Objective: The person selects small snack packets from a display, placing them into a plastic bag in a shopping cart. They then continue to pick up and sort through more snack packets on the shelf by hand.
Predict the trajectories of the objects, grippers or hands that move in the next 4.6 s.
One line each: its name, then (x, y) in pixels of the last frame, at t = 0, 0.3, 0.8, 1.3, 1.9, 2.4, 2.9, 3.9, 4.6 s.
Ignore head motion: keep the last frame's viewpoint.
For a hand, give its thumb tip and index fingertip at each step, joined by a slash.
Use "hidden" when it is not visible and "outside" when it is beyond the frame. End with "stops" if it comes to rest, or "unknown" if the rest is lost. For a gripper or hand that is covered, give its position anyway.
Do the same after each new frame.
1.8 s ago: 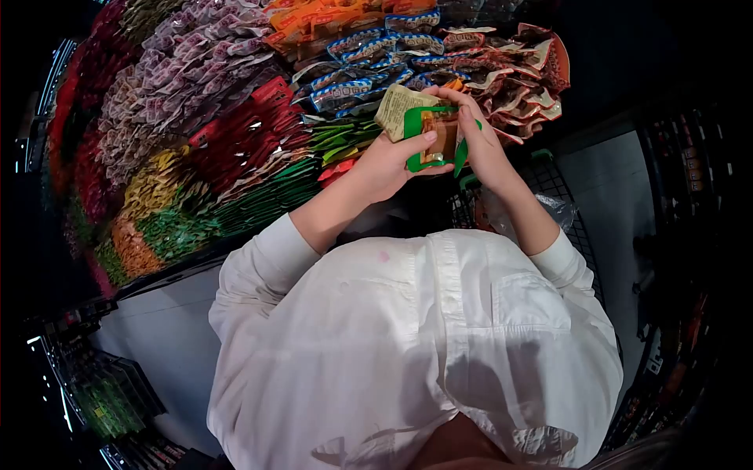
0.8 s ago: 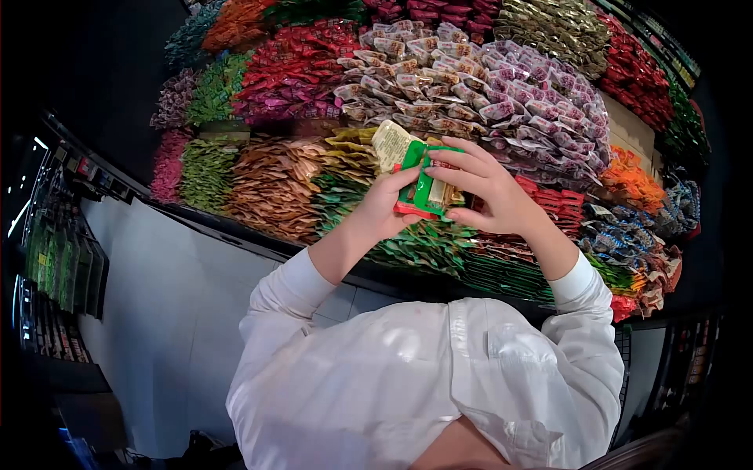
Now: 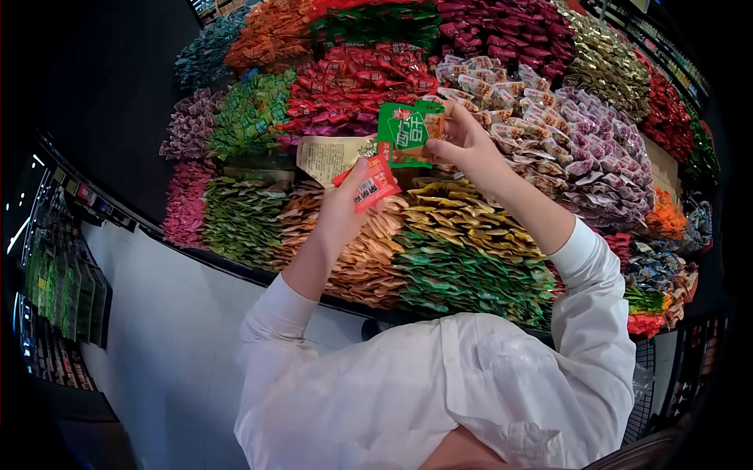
green snack packet: (411, 133) (335, 122) (387, 38) (365, 13) (361, 19) (358, 18) hidden hidden hidden
gold snack packet: (331, 157) (288, 128) (350, 38) (351, 32) (353, 38) (352, 37) (358, 35) (297, 66) (285, 168)
small red snack packet: (372, 182) (309, 147) hidden hidden hidden hidden hidden (306, 110) (280, 199)
left hand: (364, 162)/(376, 159) (308, 133)/(315, 129) (339, 44)/(342, 33) (341, 39)/(348, 28) (341, 42)/(353, 25) (343, 43)/(353, 25) (347, 40)/(356, 25) (311, 91)/(322, 79) (276, 167)/(295, 163)
right hand: (424, 143)/(425, 118) (340, 134)/(342, 122) (387, 46)/(394, 36) (374, 17)/(372, 6) (371, 18)/(376, 14) (375, 31)/(365, 17) (372, 29)/(365, 16) (283, 70)/(287, 66) (297, 178)/(289, 143)

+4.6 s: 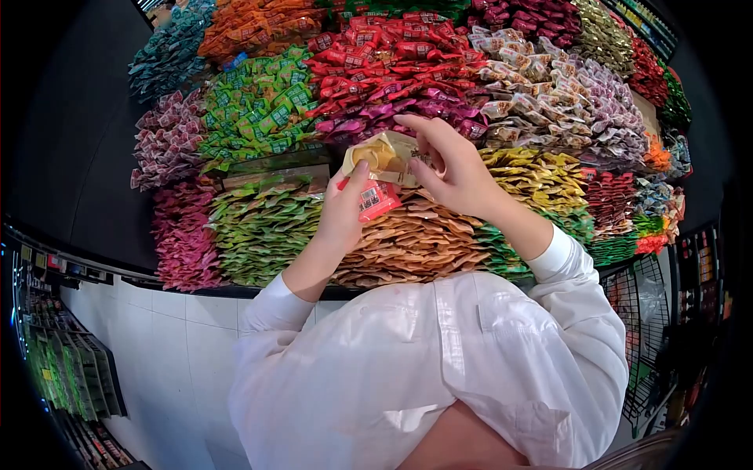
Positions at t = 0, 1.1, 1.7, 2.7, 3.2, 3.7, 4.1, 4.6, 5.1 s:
gold snack packet: (384, 159) (578, 224) (588, 226) (654, 58) (630, 49) (626, 48) (631, 50) (626, 37) (616, 35)
small red snack packet: (373, 199) (550, 233) (567, 227) hidden hidden hidden hidden hidden hidden
left hand: (364, 159)/(378, 151) (575, 230)/(573, 221) (582, 228)/(581, 224) (627, 64)/(620, 38) (618, 70)/(624, 54) (615, 69)/(621, 53) (617, 69)/(620, 52) (621, 59)/(625, 44) (621, 58)/(627, 46)
right hand: (417, 169)/(400, 125) (598, 188)/(583, 204) (596, 224)/(589, 225) (659, 62)/(657, 54) (634, 49)/(629, 42) (627, 58)/(623, 52) (635, 54)/(630, 47) (627, 36)/(623, 27) (618, 39)/(614, 36)

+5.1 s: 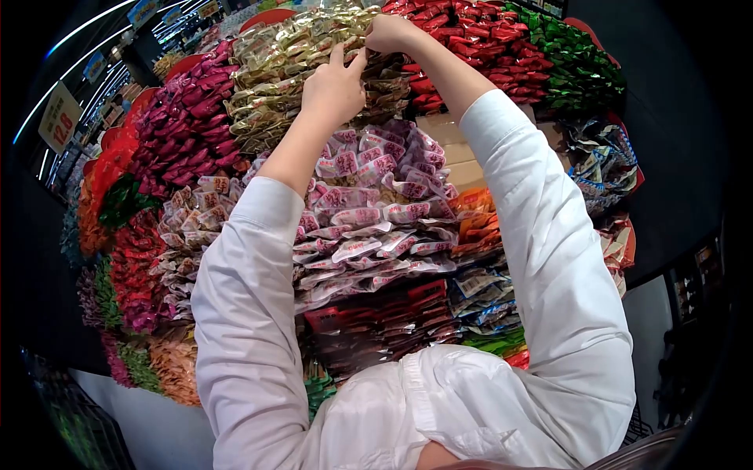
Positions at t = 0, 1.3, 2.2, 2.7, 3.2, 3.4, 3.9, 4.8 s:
small red snack packet: hidden hidden hidden (322, 315) (355, 387) (352, 398) (351, 409) (386, 300)
left hand: (355, 83)/(365, 47) (362, 48)/(335, 37) (348, 44)/(316, 15) (250, 270)/(326, 246) (349, 397)/(356, 384) (341, 404)/(351, 398) (336, 401)/(345, 398) (376, 332)/(350, 300)
right hand: (367, 40)/(370, 38) (367, 30)/(374, 31) (354, 24)/(350, 2) (335, 314)/(306, 291) (351, 391)/(350, 391) (352, 398)/(344, 388) (352, 413)/(348, 400) (401, 296)/(392, 286)

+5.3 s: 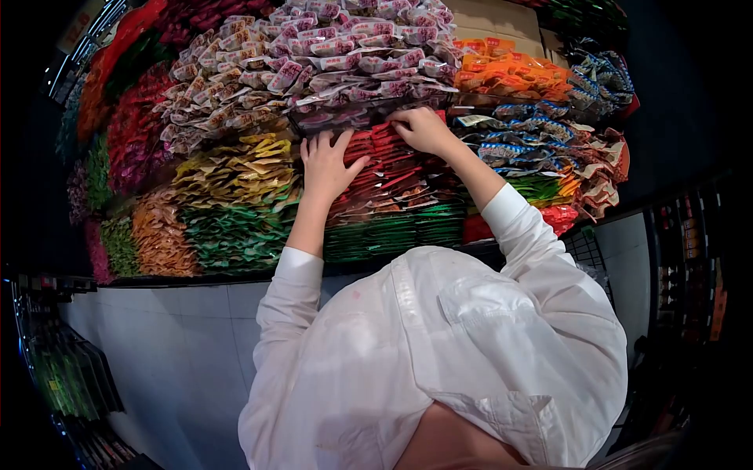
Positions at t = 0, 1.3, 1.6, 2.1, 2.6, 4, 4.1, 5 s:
empty clear plastic bag: (598, 280) (598, 280) (574, 282) (617, 282) (621, 298) (610, 310) (607, 312) (589, 312)
left hand: (366, 159)/(348, 131) (548, 290)/(553, 285) (561, 294)/(564, 284) (561, 265)/(558, 243) (580, 253)/(578, 249) (578, 252)/(578, 258) (580, 251)/(578, 258) (576, 268)/(576, 259)
right hand: (392, 125)/(389, 121) (583, 287)/(580, 286) (585, 294)/(595, 300) (626, 277)/(623, 277) (650, 323)/(647, 322) (639, 356)/(630, 356) (636, 360)/(628, 360) (596, 345)/(597, 346)

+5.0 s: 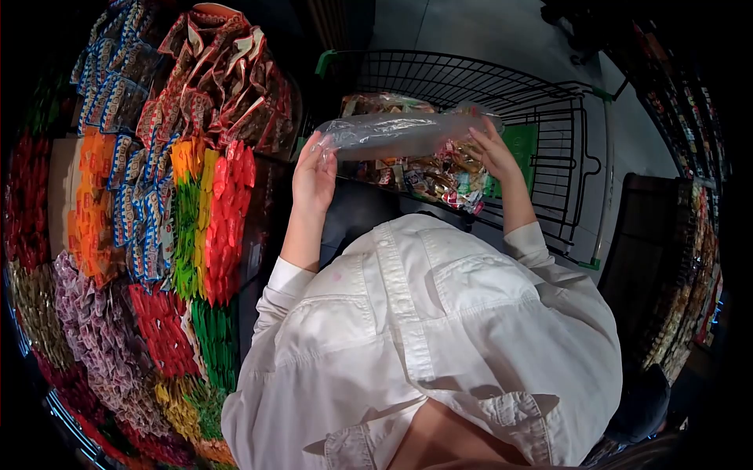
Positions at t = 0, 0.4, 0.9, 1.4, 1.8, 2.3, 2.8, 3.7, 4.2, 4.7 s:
empty clear plastic bag: (404, 134) (403, 143) (399, 157) (416, 149) (422, 181) (440, 193) (495, 112) (430, 161) (459, 166) (454, 178)
left hand: (318, 147)/(314, 132) (306, 151)/(307, 150) (303, 140)/(323, 141) (333, 156)/(330, 141) (319, 171)/(305, 151) (354, 209)/(352, 182) (436, 163)/(441, 149) (424, 165)/(411, 145) (385, 150)/(401, 152) (451, 194)/(425, 150)
right hand: (473, 127)/(483, 115) (495, 103)/(505, 87) (476, 123)/(455, 123) (487, 153)/(482, 136) (497, 173)/(492, 145) (524, 166)/(526, 160) (531, 36)/(533, 14) (425, 183)/(410, 170) (461, 169)/(457, 162) (445, 177)/(435, 162)

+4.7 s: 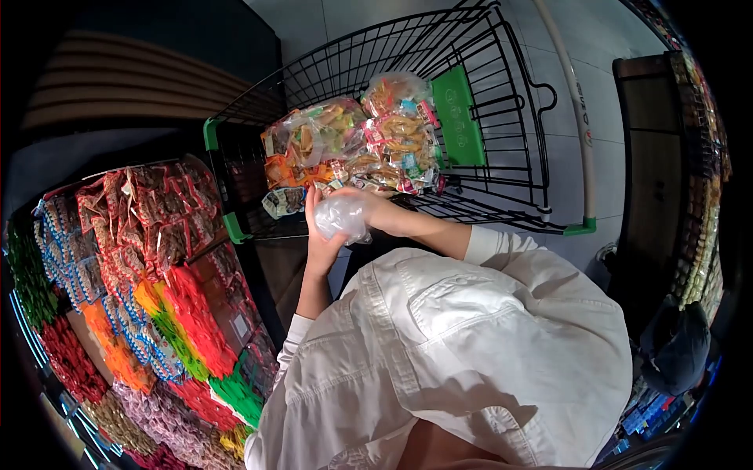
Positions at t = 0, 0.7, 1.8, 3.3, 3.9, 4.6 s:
empty clear plastic bag: (341, 217) (350, 204) (316, 253) (341, 226) (373, 109) (349, 90)
left hand: (351, 232)/(313, 189) (354, 220)/(338, 191) (300, 244)/(309, 230) (309, 204)/(308, 197) (331, 204)/(327, 200) (332, 207)/(329, 201)
right hand: (340, 213)/(328, 197) (350, 180)/(339, 177) (306, 240)/(291, 211) (344, 226)/(327, 211) (380, 114)/(372, 103) (354, 87)/(351, 86)

